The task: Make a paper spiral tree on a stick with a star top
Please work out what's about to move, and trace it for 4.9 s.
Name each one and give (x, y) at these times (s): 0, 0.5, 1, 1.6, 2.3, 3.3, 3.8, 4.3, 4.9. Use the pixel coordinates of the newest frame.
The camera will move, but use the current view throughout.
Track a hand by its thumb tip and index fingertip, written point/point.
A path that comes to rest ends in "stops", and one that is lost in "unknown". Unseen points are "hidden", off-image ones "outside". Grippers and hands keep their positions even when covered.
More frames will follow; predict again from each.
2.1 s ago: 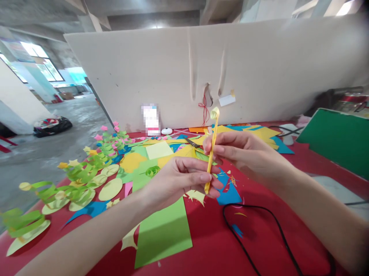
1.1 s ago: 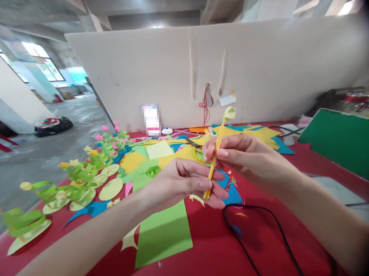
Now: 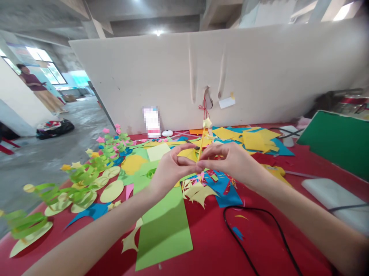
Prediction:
yellow rolled paper stick with star top: (202, 142) (208, 140) (200, 158) (99, 169) (98, 175) (165, 214) (172, 199) (177, 201) (173, 190)
left hand: (202, 167)/(196, 147) (200, 160)/(202, 150) (186, 186)/(185, 168) outside outside (156, 187)/(167, 191) (163, 185)/(172, 182) (172, 192)/(179, 201) (174, 191)/(177, 190)
right hand: (199, 163)/(199, 165) (202, 152)/(202, 158) (182, 187)/(183, 190) (95, 188)/(99, 180) (95, 194)/(100, 184) (168, 256)/(175, 274) (182, 234)/(194, 264) (190, 246)/(187, 267) (178, 234)/(187, 255)

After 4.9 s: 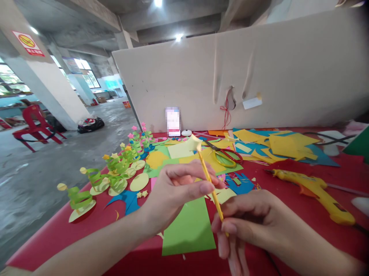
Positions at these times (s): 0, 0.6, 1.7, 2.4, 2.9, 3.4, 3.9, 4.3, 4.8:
yellow rolled paper stick with star top: (210, 184) (207, 188) (220, 247) (211, 237) (215, 234) (217, 230) (221, 231) (222, 228) (221, 219)
left hand: (215, 185)/(218, 183) (203, 173)/(207, 173) (230, 241)/(242, 252) (228, 234)/(231, 239) (231, 240)/(237, 234) (229, 233)/(233, 250) (228, 228)/(240, 257) (229, 226)/(238, 245) (222, 233)/(222, 230)
right hand: (217, 225)/(225, 247) (217, 229)/(224, 247) (256, 258)/(261, 275) (245, 230)/(241, 234) (246, 218)/(252, 237) (250, 221)/(248, 228) (247, 217)/(240, 218) (246, 226)/(243, 218) (243, 219)/(248, 217)

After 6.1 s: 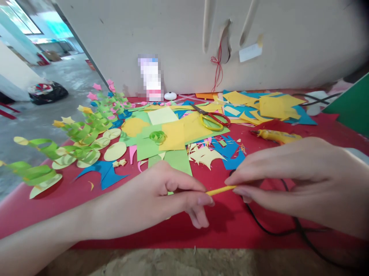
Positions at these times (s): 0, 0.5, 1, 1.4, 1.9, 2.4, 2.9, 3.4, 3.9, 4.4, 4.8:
yellow rolled paper stick with star top: (202, 195) (199, 189) (203, 199) (200, 179) (198, 177) (203, 200) (207, 195) (190, 209) (206, 198) (204, 200) (204, 203)
left hand: (211, 197)/(215, 228) (203, 195)/(202, 200) (207, 196)/(213, 224) (193, 183)/(203, 177) (194, 183)/(197, 185) (210, 207)/(213, 205) (211, 200)/(211, 203) (216, 209)/(222, 213) (212, 205)/(221, 199) (211, 202)/(217, 195) (213, 208)/(215, 210)
right hand: (235, 186)/(231, 191) (237, 186)/(230, 190) (238, 189)/(234, 190) (223, 178)/(225, 185) (232, 182)/(230, 188) (225, 192)/(223, 205) (220, 207)/(212, 201) (221, 204)/(215, 204) (231, 197)/(232, 191) (236, 192)/(230, 198) (231, 203)/(233, 205)

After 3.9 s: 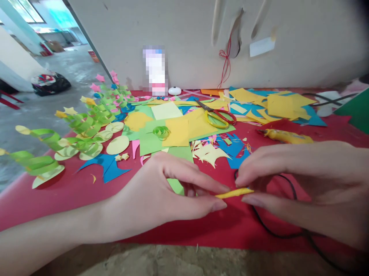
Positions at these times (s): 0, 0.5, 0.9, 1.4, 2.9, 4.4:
yellow rolled paper stick with star top: (214, 197) (212, 199) (212, 202) (201, 207) (195, 195) (210, 190)
left hand: (221, 204)/(230, 199) (220, 202)/(226, 194) (221, 208)/(223, 210) (222, 205)/(224, 207) (218, 187)/(222, 184) (216, 192)/(233, 200)
right hand: (241, 197)/(245, 191) (248, 193)/(241, 198) (243, 204)/(245, 206) (223, 188)/(230, 197) (227, 179)/(228, 184) (236, 179)/(236, 181)

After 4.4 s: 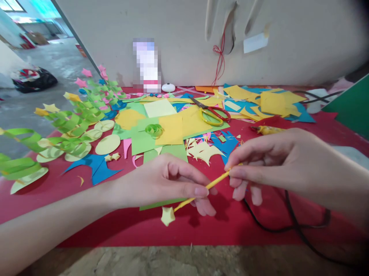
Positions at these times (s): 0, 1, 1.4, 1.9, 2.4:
yellow rolled paper stick with star top: (203, 190) (185, 199) (183, 199) (185, 203) (182, 201)
yellow hot glue gun: (277, 131) (277, 131) (277, 131) (277, 131) (291, 139)
left hand: (209, 192)/(225, 199) (209, 188)/(215, 191) (208, 192)/(213, 193) (208, 197)/(214, 202) (208, 192)/(211, 198)
right hand: (229, 177)/(229, 179) (211, 171)/(216, 177) (209, 179)/(215, 185) (209, 186)/(212, 193) (286, 137)/(285, 134)

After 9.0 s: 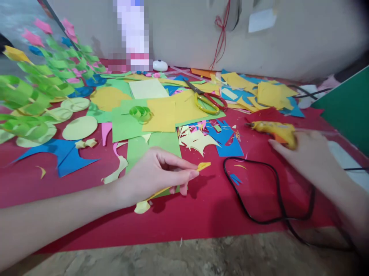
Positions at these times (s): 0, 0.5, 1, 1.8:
yellow rolled paper stick with star top: (174, 184) (171, 197) (175, 205) (176, 205)
yellow hot glue gun: (280, 132) (299, 132) stops
left hand: (198, 174)/(202, 177) (205, 184)/(213, 197) (208, 195)/(218, 207) (207, 196)/(218, 208)
right hand: (272, 137)/(288, 137) (220, 184)/(219, 163) (219, 183)/(218, 187) (223, 187)/(219, 192)

